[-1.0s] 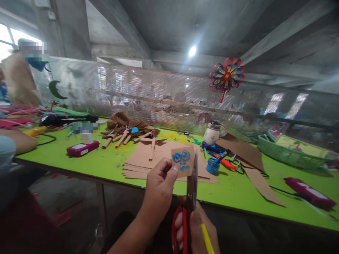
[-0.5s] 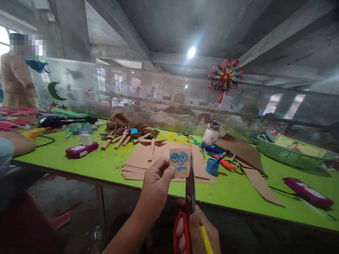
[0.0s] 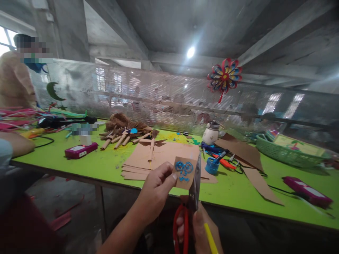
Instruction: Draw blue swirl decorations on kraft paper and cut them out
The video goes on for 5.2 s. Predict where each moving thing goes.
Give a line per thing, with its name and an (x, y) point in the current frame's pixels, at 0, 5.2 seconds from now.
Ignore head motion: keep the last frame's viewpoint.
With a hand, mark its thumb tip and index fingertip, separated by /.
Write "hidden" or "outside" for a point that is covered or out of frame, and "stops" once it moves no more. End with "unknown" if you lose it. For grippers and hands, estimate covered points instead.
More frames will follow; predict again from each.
small kraft paper piece with blue swirls: (184, 172) (176, 201)
scissors with red and yellow handles: (192, 203) (196, 241)
left hand: (182, 173)/(177, 182) (171, 196)/(172, 203)
right hand: (194, 202)/(180, 199) (197, 252)/(181, 239)

